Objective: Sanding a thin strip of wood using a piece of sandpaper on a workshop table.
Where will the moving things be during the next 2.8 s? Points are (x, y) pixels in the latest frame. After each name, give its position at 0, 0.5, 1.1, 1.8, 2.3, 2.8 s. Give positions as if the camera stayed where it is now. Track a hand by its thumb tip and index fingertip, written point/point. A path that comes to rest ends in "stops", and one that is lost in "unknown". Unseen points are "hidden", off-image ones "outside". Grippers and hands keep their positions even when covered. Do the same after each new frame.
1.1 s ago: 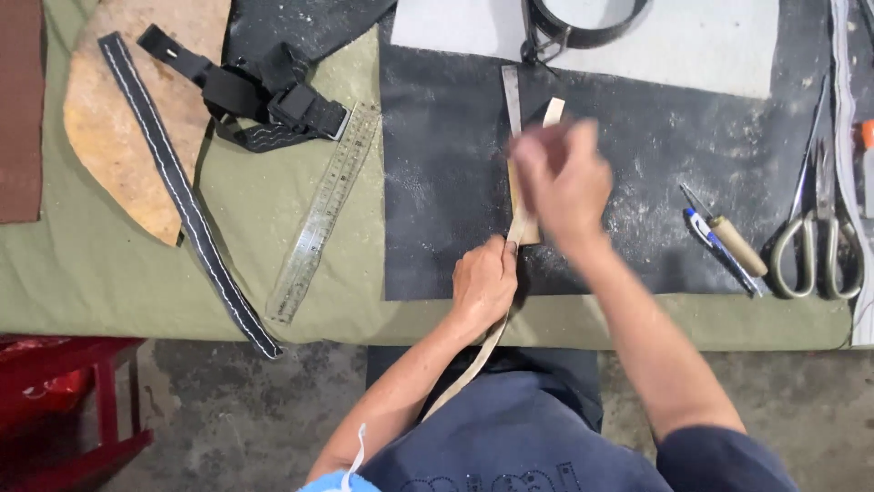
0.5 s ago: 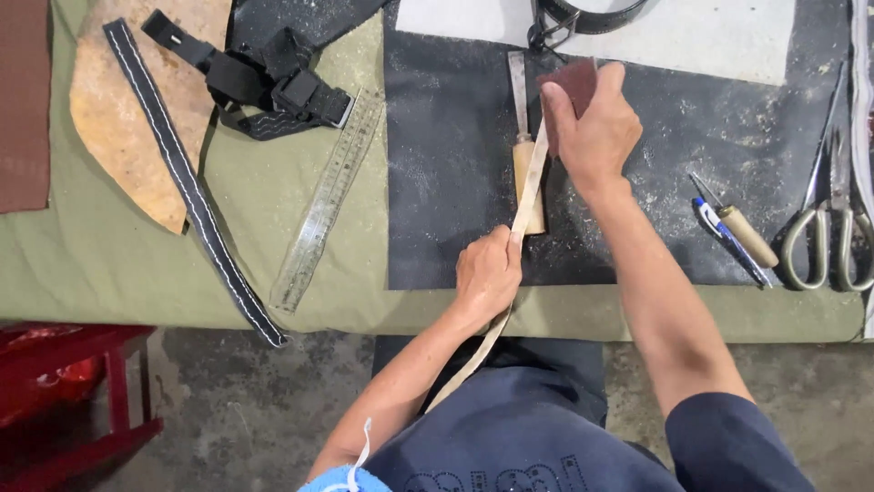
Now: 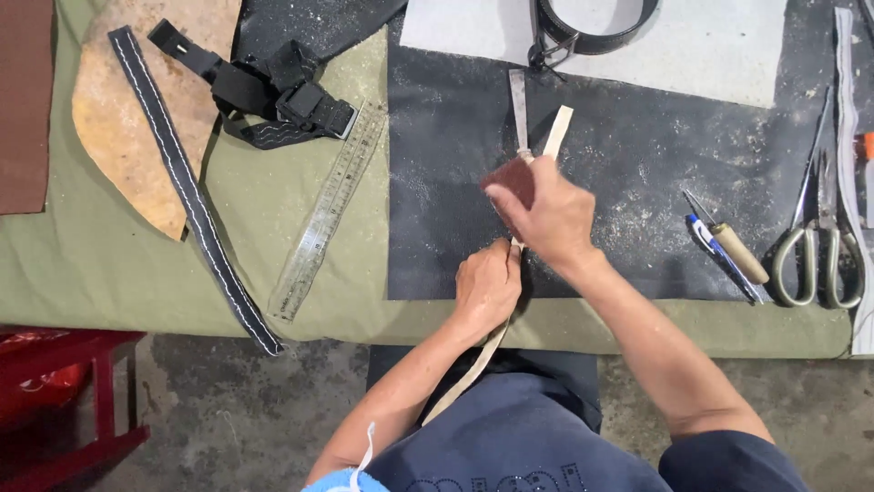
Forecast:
thin pale wood strip: (515, 256) (516, 255) (515, 256) (533, 240) (525, 218) (521, 225)
reddish-brown sandpaper piece: (513, 189) (554, 121) (531, 165) (578, 130) (549, 132) (535, 177)
left hand: (512, 250)/(507, 269) (510, 251)/(508, 268) (511, 250)/(508, 268) (523, 272)/(515, 290) (512, 250)/(513, 274) (507, 251)/(507, 270)
right hand: (496, 170)/(541, 166) (524, 123)/(570, 121) (507, 155)/(551, 152) (575, 104)/(592, 115) (523, 124)/(568, 126) (518, 160)/(555, 156)

